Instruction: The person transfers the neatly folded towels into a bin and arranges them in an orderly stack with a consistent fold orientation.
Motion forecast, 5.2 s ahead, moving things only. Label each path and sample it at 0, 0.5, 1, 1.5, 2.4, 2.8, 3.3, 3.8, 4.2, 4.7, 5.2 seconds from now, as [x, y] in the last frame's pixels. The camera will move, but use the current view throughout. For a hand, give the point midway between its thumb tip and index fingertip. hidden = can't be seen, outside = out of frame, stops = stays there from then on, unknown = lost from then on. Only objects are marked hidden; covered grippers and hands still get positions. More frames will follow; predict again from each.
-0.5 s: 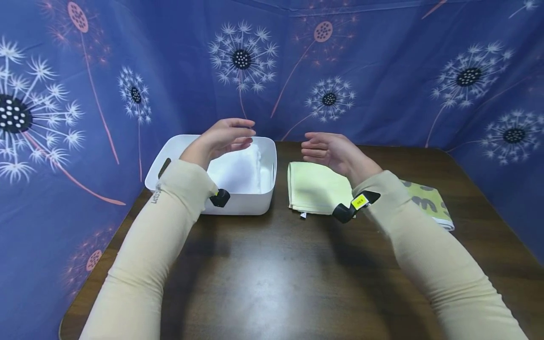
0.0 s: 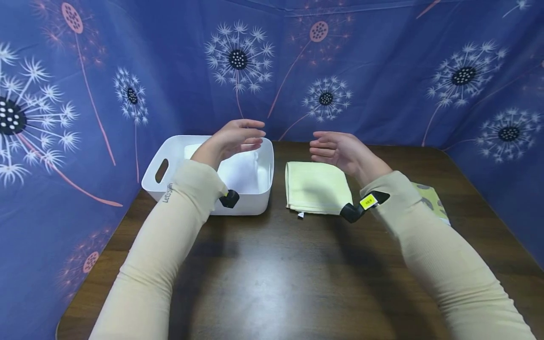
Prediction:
left hand: [269, 129] [282, 128] [295, 132] [303, 138] [307, 145] [310, 150] [311, 152] [312, 157] [312, 161] [312, 167] [307, 168]
right hand: [323, 134] [333, 133] [344, 132] [353, 136] [359, 145] [358, 148] [356, 150] [358, 153] [356, 155] [357, 162] [357, 165]

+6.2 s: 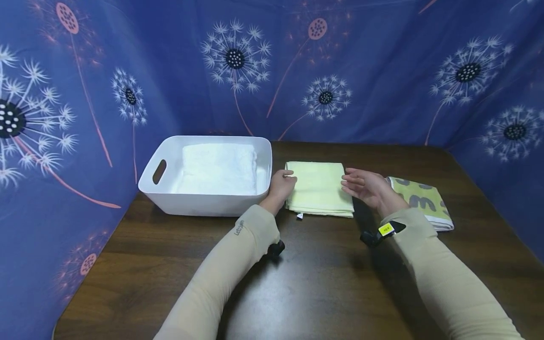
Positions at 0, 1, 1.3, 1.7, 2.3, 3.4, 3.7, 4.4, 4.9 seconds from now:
pale yellow folded towel: [318, 188] [317, 187] [317, 186] [319, 187] [319, 189] [321, 185] [322, 184] [326, 181] [326, 176]
right hand: [354, 172] [362, 180] [357, 182] [351, 186] [351, 187] [354, 182] [357, 180] [360, 176] [362, 172]

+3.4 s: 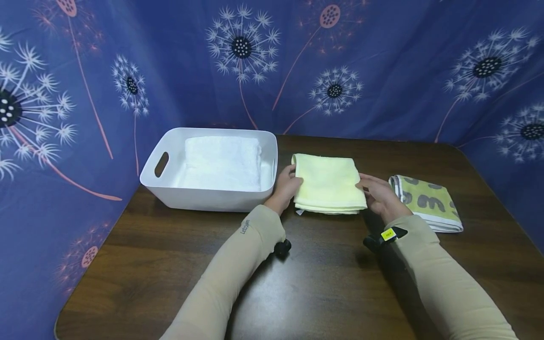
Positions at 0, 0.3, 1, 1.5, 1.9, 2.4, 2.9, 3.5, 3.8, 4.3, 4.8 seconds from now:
pale yellow folded towel: [328, 182] [330, 182] [334, 179] [334, 174] [336, 171] [336, 168] [336, 162] [329, 152] [323, 149] [314, 144] [304, 141]
left hand: [304, 173] [304, 172] [309, 168] [311, 162] [310, 159] [311, 153] [310, 147] [300, 136] [294, 132] [286, 127] [277, 123]
right hand: [363, 180] [365, 179] [369, 174] [372, 170] [373, 165] [373, 160] [374, 154] [369, 145] [364, 141] [356, 136] [345, 134]

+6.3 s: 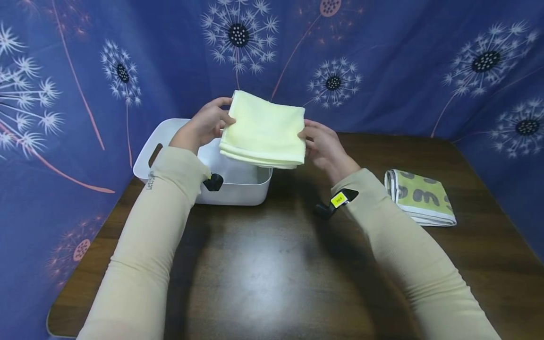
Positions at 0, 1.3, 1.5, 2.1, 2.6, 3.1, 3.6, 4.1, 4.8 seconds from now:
pale yellow folded towel: [265, 129] [221, 133] [218, 135] [210, 145] [215, 159] stops
left hand: [238, 108] [196, 113] [192, 116] [187, 129] [179, 136] [188, 130] [202, 125] [226, 117] [258, 116]
right hand: [305, 126] [265, 129] [262, 130] [255, 138] [258, 143] [267, 139] [278, 136] [294, 133] [312, 131]

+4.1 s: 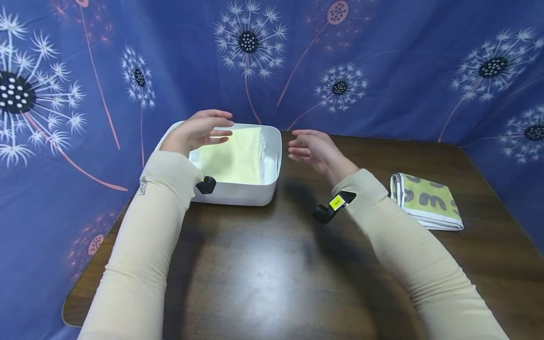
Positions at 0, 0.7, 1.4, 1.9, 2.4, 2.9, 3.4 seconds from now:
left hand: [235, 120] [266, 119] [288, 122] [307, 122] [326, 125] [340, 129] [355, 135]
right hand: [300, 136] [318, 133] [337, 132] [346, 133] [363, 134] [378, 135] [397, 136]

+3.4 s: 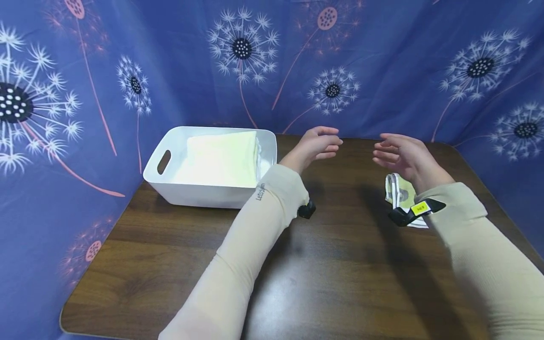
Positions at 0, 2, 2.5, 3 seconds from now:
left hand: [348, 136] [390, 179] [393, 188] [397, 189]
right hand: [388, 136] [459, 179] [461, 184] unknown

